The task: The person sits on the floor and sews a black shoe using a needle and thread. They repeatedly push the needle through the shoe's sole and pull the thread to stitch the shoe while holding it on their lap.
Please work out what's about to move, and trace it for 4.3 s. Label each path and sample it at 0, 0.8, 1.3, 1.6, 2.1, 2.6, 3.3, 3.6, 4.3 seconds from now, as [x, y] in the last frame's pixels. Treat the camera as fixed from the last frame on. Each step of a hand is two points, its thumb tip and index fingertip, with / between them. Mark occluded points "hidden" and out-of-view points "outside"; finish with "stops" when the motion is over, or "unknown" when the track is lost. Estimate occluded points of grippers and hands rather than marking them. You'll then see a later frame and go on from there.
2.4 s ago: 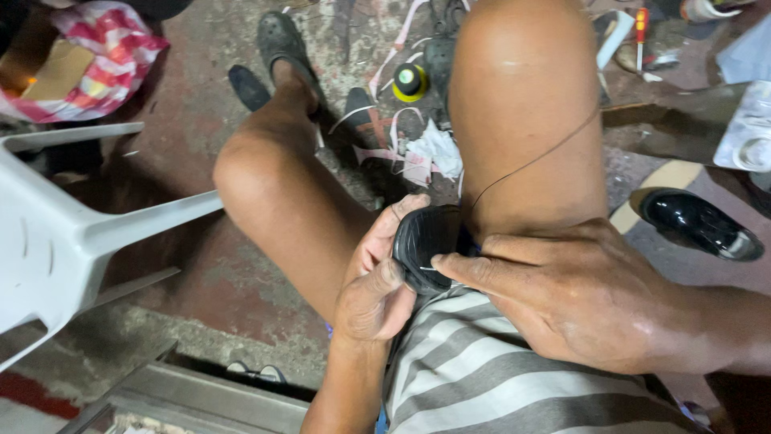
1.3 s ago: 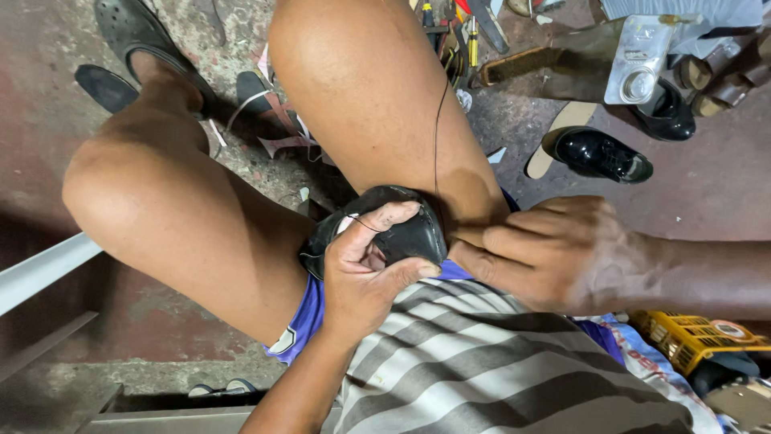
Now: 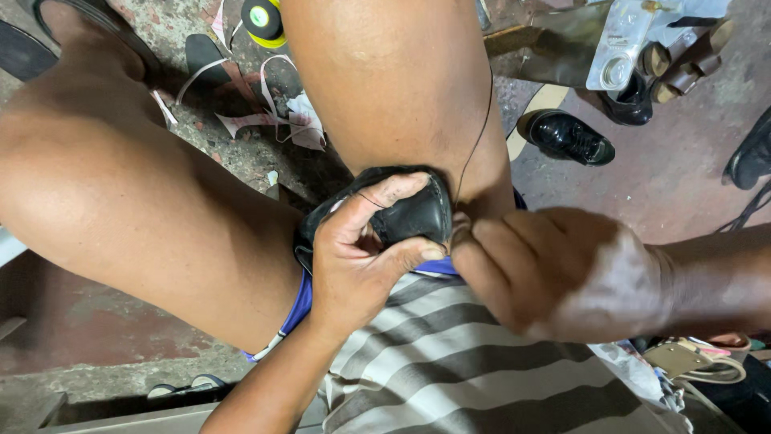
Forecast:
black flat shoe with pink insole: [383, 217] [403, 209] [415, 209] [414, 210] [396, 215] [393, 210] [389, 215] [380, 207] [374, 221]
wooden-handled sewing awl: hidden hidden hidden hidden [525, 215] hidden hidden hidden [463, 223]
black thread: [479, 133] [365, 242] [371, 240] [375, 239] [487, 119] [499, 141] [491, 143] [483, 139] [459, 154]
left hand: [441, 251]/[420, 186] [239, 286]/[271, 299] [400, 224]/[391, 208] [357, 293]/[353, 285] [404, 234]/[408, 243] [422, 233]/[425, 233] [417, 241]/[422, 238] [415, 233]/[421, 233] [387, 239]/[392, 242]
right hand: [472, 246]/[487, 239] [538, 212]/[521, 208] [545, 196]/[544, 200] [553, 205]/[546, 202] [526, 235]/[494, 224] [516, 237]/[494, 229] [526, 254]/[499, 231] [519, 250]/[476, 217] [486, 204]/[509, 196]

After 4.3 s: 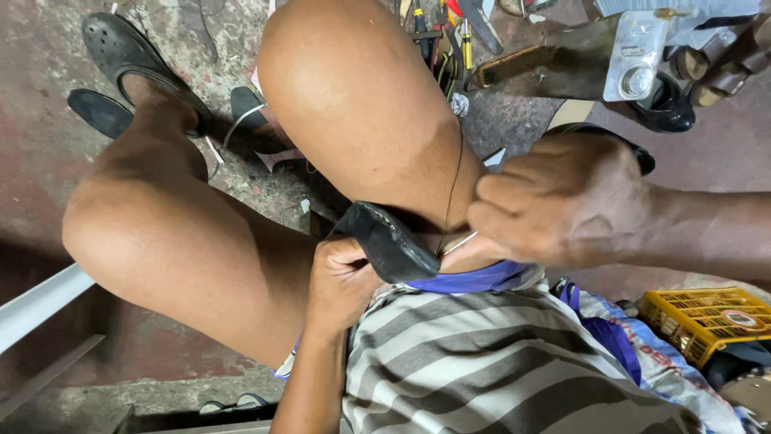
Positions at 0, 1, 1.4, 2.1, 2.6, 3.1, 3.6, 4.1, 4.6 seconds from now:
black flat shoe with pink insole: [383, 239] [371, 233] [394, 240] [361, 252] [361, 252] [361, 252] [378, 250] [391, 242] [385, 244]
wooden-handled sewing awl: [465, 240] [481, 238] [509, 236] [585, 250] [550, 244] [519, 238] [492, 232] [505, 200] [479, 215]
black thread: [458, 175] [451, 176] [486, 173] [495, 207] [491, 196] [476, 222] [454, 234] [381, 252] [314, 282]
left hand: [397, 256]/[401, 258] [452, 265]/[449, 250] [436, 312]/[427, 278] [458, 295]/[424, 237] [484, 297]/[443, 233] [487, 278]/[425, 213] [296, 305]/[260, 287] [365, 267]/[358, 265] [270, 322]/[266, 374]
right hand: [487, 221]/[508, 213] [493, 273]/[502, 235] [472, 269]/[469, 256] [522, 300]/[530, 295] [556, 120]/[564, 113] [516, 201]/[493, 165] [461, 287]/[427, 206] [456, 234]/[438, 184] [441, 246]/[420, 199]

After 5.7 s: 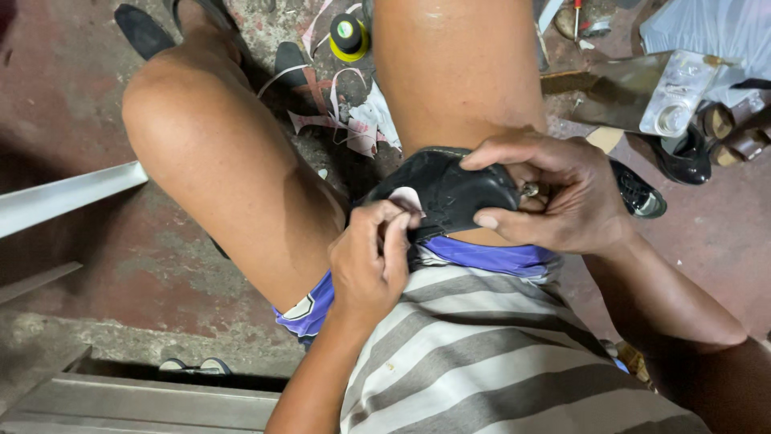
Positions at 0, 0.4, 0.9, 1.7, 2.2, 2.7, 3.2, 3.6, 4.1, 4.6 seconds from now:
black flat shoe with pink insole: [436, 195] [417, 199] [406, 202] [408, 210] [412, 221] [375, 226] [349, 250] [347, 252] [338, 253] [349, 235]
wooden-handled sewing awl: [529, 189] [509, 214] [487, 213] [583, 163] [505, 158] [557, 212] [572, 209] [506, 237] [310, 320] [358, 279]
black thread: hidden hidden hidden [541, 191] [542, 125] [498, 212] [481, 208] [471, 161] [506, 142] [506, 142]
left hand: [406, 214]/[400, 209] [412, 218]/[392, 239] [410, 220]/[409, 222] [414, 229]/[408, 229] [411, 243]/[400, 250] [344, 278]/[367, 193] [264, 306]/[321, 221] [246, 309]/[307, 238] [263, 309]/[333, 225] [315, 287]/[354, 210]
right hand: [485, 216]/[477, 160] [466, 260]/[468, 139] [454, 265]/[459, 174] [572, 179]/[553, 206] [490, 170]/[507, 201] [551, 183]/[512, 201] [573, 198]/[562, 189] [526, 207]/[509, 183] [363, 322]/[316, 311] [415, 293]/[366, 268]

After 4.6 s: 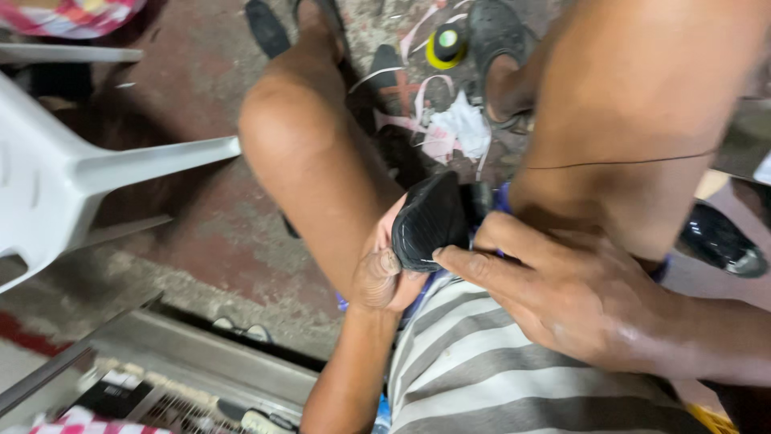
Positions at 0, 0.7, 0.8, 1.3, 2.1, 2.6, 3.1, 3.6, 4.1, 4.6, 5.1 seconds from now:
black flat shoe with pink insole: [434, 221] [483, 214] [495, 216] [487, 217] [492, 210] [488, 201] [489, 203] [496, 200] [488, 191] [490, 188] [504, 180]
wooden-handled sewing awl: [436, 262] hidden hidden hidden [580, 272] [595, 260] [592, 261] [619, 251] [647, 240] [666, 224] [668, 219]
black thread: [620, 162] [620, 162] [620, 162] [620, 162] [620, 162] [620, 162] [620, 162] [620, 162] [620, 162] [363, 203] [355, 211]
left hand: [393, 262]/[435, 202] [518, 294]/[511, 259] [537, 290]/[526, 263] [550, 290]/[537, 268] [558, 270]/[542, 256] [554, 262]/[536, 248] [555, 264]/[538, 247] [565, 268]/[548, 254] [428, 218]/[434, 228] [303, 236]/[291, 217] [501, 205]/[491, 192]
right hand: [485, 286]/[447, 252] [606, 326]/[548, 273] [615, 320]/[561, 276] [605, 286]/[583, 267] [586, 273]/[569, 268] [580, 259]/[573, 261] [572, 258]/[577, 268] [606, 274]/[591, 254] [610, 235]/[604, 227] [620, 230]/[609, 222] [630, 233]/[616, 220]

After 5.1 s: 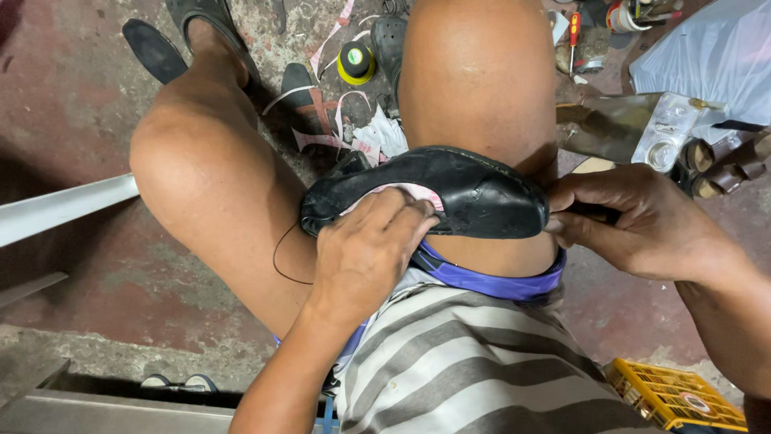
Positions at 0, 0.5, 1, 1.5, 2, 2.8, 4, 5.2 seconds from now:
black flat shoe with pink insole: [431, 193] [420, 197] [414, 191] [407, 196] [400, 200] [387, 193] [397, 196] [420, 194]
wooden-handled sewing awl: [584, 211] [591, 222] [590, 224] [540, 222] [511, 235] [488, 226] [523, 214] [535, 228]
black thread: [276, 256] [277, 244] [544, 155] [534, 164] [529, 166] [519, 164] [525, 165] [573, 156]
left hand: [432, 223]/[419, 210] [394, 238]/[384, 217] [371, 222]/[385, 223] [429, 224]/[412, 237] [428, 228]/[428, 237] [418, 223]/[417, 236] [414, 220]/[417, 231] [505, 282]/[507, 265]
right hand: [554, 228]/[540, 217] [555, 238]/[535, 225] [549, 235]/[532, 213] [559, 236]/[539, 211] [571, 267]/[539, 239] [539, 253]/[513, 226] [513, 243]/[577, 216] [494, 267]/[499, 224]

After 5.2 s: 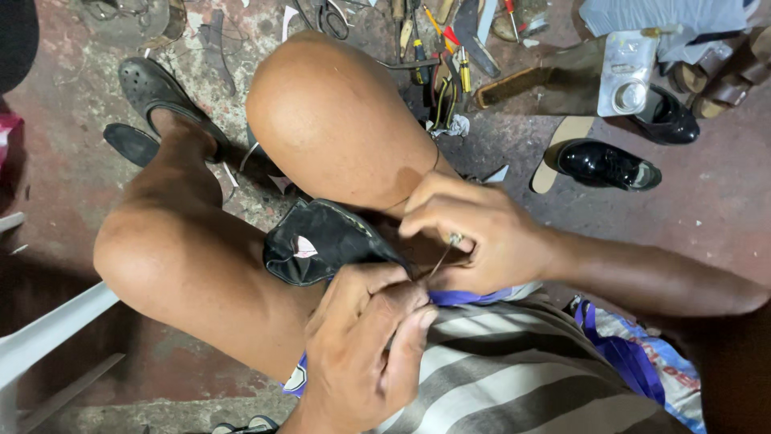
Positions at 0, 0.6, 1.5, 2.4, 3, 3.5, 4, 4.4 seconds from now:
black flat shoe with pink insole: [331, 241] [328, 244] [328, 244] [328, 244] [360, 241] [357, 240] [363, 245] [379, 231]
wooden-handled sewing awl: [455, 240] [510, 242] hidden [487, 265] [464, 227] [471, 214] [462, 202] [464, 201]
black thread: [422, 187] [414, 182] [460, 242] [452, 203] [321, 265] [249, 298] [336, 267] hidden
left hand: [422, 307]/[415, 292] [425, 296]/[429, 263] [466, 299]/[420, 265] [451, 310]/[424, 289] [347, 268]/[336, 265] [193, 336]/[199, 387] [243, 320]/[224, 327] [361, 245]/[341, 245]
right hand: [425, 288]/[419, 246] [484, 282]/[489, 282] [583, 46]/[573, 30] [484, 280]/[446, 237] [436, 275]/[402, 223] [429, 246]/[407, 199] [431, 237]/[403, 186] [435, 238]/[407, 188]

